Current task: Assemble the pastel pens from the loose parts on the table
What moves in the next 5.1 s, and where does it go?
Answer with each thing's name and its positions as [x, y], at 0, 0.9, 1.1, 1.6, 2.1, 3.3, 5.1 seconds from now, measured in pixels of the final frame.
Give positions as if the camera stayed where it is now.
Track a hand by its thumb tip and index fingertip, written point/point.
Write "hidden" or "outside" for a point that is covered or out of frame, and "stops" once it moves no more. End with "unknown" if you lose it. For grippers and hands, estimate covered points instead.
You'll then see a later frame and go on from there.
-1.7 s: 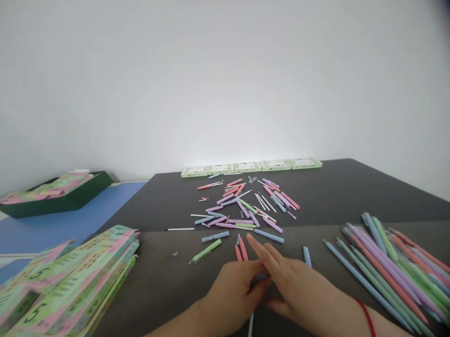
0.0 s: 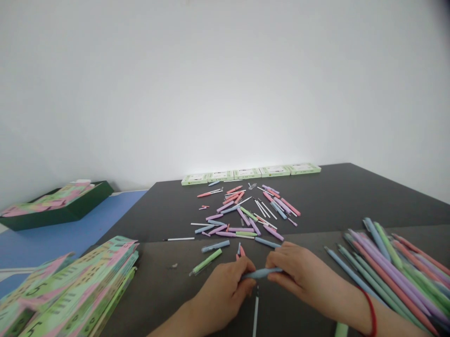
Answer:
blue pen rear barrel: [271, 271] [274, 255] [270, 251] [267, 245] [267, 245] [253, 244] [267, 219]
blue tapered pen front section: [248, 276] [232, 278] [234, 278] [248, 276] [256, 285] [330, 316] [330, 316]
white ink refill: hidden [240, 239] [233, 232] [234, 232] [242, 243] [228, 261] [236, 261]
left hand: [252, 282]/[255, 287] [242, 248]/[245, 262] [237, 244]/[241, 252] [243, 248]/[246, 253] [248, 252]/[257, 260] [229, 276]/[231, 276] [284, 252]/[281, 253]
right hand: [269, 273]/[273, 279] [274, 250]/[275, 251] [275, 246]/[271, 239] [247, 306]/[244, 307] [256, 279]/[250, 320] [271, 248]/[269, 253] [286, 213]/[278, 215]

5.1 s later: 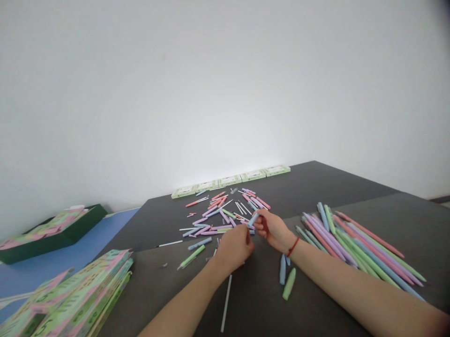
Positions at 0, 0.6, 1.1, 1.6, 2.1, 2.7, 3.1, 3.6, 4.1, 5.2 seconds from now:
blue pen rear barrel: [252, 220] [238, 231] [237, 231] [229, 254] [243, 262] [242, 252] [242, 251] [240, 253] [212, 247] [242, 291]
small blue click plunger: [237, 267] [237, 267] [237, 267] [235, 252] [232, 235] [225, 251] [223, 250] hidden hidden hidden
blue pen barrel with clicker: [200, 243] [200, 243] [200, 243] [200, 243] [200, 243] [200, 243] [200, 243] [200, 243] hidden [243, 275]
left hand: [253, 239]/[250, 239] [225, 225]/[223, 228] [238, 233]/[241, 227] [226, 249]/[233, 248] [236, 259]/[243, 258] [238, 260]/[242, 269] [237, 261]/[242, 269] [231, 261]/[240, 264] [193, 246]/[201, 244] [238, 314]/[252, 311]
right hand: [253, 207]/[248, 210] [239, 231]/[237, 235] [238, 231]/[235, 240] [242, 267]/[239, 267] [234, 236]/[235, 237] [233, 255]/[222, 253] [231, 249]/[228, 253] [236, 243]/[230, 245] [212, 243]/[211, 243] [266, 281]/[259, 276]

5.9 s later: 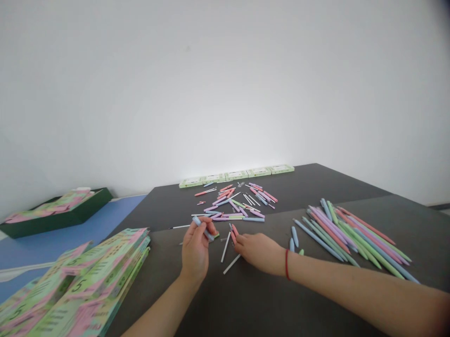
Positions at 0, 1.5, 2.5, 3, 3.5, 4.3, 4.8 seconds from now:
blue pen rear barrel: [202, 228] [215, 237] [224, 237] [221, 236] [225, 237] [241, 254] [244, 254]
white ink refill: [226, 246] [228, 233] [242, 229] hidden hidden [249, 243] [253, 246]
left hand: [208, 223]/[210, 222] [215, 227]/[224, 233] [234, 237]/[236, 243] [232, 237]/[234, 242] [232, 238]/[235, 242] [246, 254]/[250, 263] [248, 255]/[249, 265]
right hand: [241, 252]/[237, 250] [236, 230]/[234, 230] [250, 225]/[250, 229] [246, 325]/[237, 313] [240, 309]/[243, 314] [263, 245]/[261, 252] [275, 241]/[270, 242]

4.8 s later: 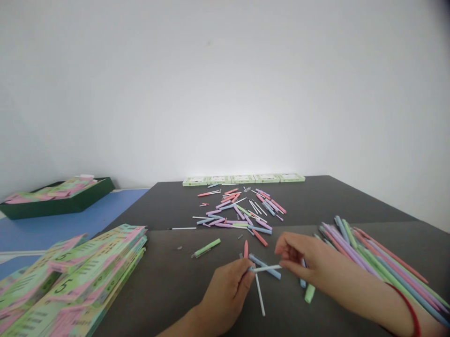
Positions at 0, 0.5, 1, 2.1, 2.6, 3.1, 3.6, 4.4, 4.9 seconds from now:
blue pen rear barrel: [249, 271] [245, 271] [242, 279] hidden [242, 281] [245, 281] [243, 279] [245, 300] [238, 279]
white ink refill: [266, 269] [258, 265] [256, 278] hidden [281, 276] [281, 273] [271, 267] [262, 263] [255, 263]
left hand: [253, 273]/[254, 284] [253, 274]/[256, 275] [246, 281]/[254, 282] [252, 284]/[251, 265] [247, 280]/[250, 263] [248, 281]/[253, 259] [247, 278]/[255, 253] [263, 276]/[271, 276] [250, 274]/[246, 270]
right hand: [287, 262]/[282, 262] [266, 253]/[267, 259] [260, 281]/[246, 280] [257, 291]/[247, 290] [279, 277]/[266, 281] [285, 271]/[271, 277] [257, 295]/[248, 292] [261, 246]/[258, 259] [255, 267]/[247, 261]

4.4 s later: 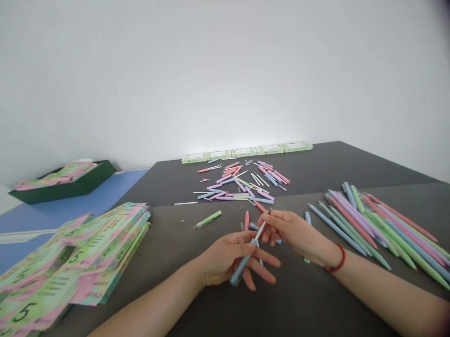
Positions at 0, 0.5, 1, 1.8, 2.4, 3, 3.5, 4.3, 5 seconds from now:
blue pen rear barrel: [243, 263] [237, 245] [242, 223] [238, 228] [231, 225] [251, 242] [247, 234] [251, 242] [248, 235]
white ink refill: [261, 230] [254, 231] [256, 228] [256, 229] [260, 226] [269, 221] [285, 213] [268, 226] [284, 213]
left hand: [261, 242]/[270, 241] [249, 241]/[245, 237] [244, 220]/[245, 221] [238, 230]/[240, 234] [234, 223]/[228, 231] [248, 241]/[256, 238] [242, 239]/[245, 240] [247, 249]/[254, 246] [243, 241]/[246, 245]
right hand: [260, 216]/[258, 227] [254, 234]/[247, 230] [253, 231]/[254, 239] [262, 236]/[251, 229] [261, 228]/[251, 225] [256, 241]/[242, 231] [297, 203]/[292, 209] [274, 217]/[267, 213] [263, 215]/[262, 234]

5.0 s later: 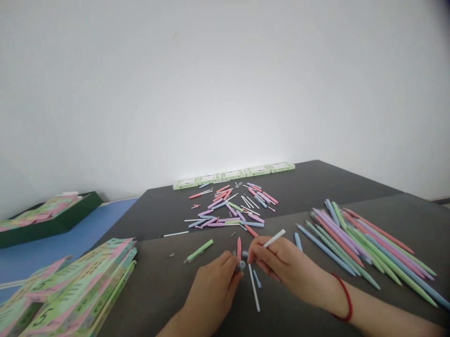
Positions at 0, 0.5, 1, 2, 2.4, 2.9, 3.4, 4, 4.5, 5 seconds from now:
blue pen rear barrel: [241, 266] [244, 273] [226, 256] [212, 246] [216, 289] [230, 282] [234, 260] [240, 263] [218, 246] [215, 243]
white ink refill: [271, 241] [261, 258] [273, 239] [271, 256] hidden hidden hidden hidden [273, 245] [273, 245]
white ink refill: [254, 286] [254, 286] [254, 286] [254, 286] [254, 286] [254, 286] [254, 286] [254, 286] [254, 286] [249, 272]
left hand: [236, 274]/[240, 278] [238, 279]/[245, 282] [228, 253]/[228, 259] [211, 251]/[211, 252] [243, 267]/[235, 272] [240, 257]/[238, 261] [230, 249]/[228, 255] [252, 272]/[256, 276] [226, 244]/[227, 246] [223, 242]/[224, 244]
right hand: [252, 244]/[252, 265] [249, 263]/[255, 275] [254, 244]/[255, 258] [271, 245]/[257, 248] [258, 252]/[247, 252] [250, 265]/[249, 265] [252, 263]/[248, 265] [253, 257]/[239, 254] [258, 285]/[256, 275] [261, 275]/[256, 272]

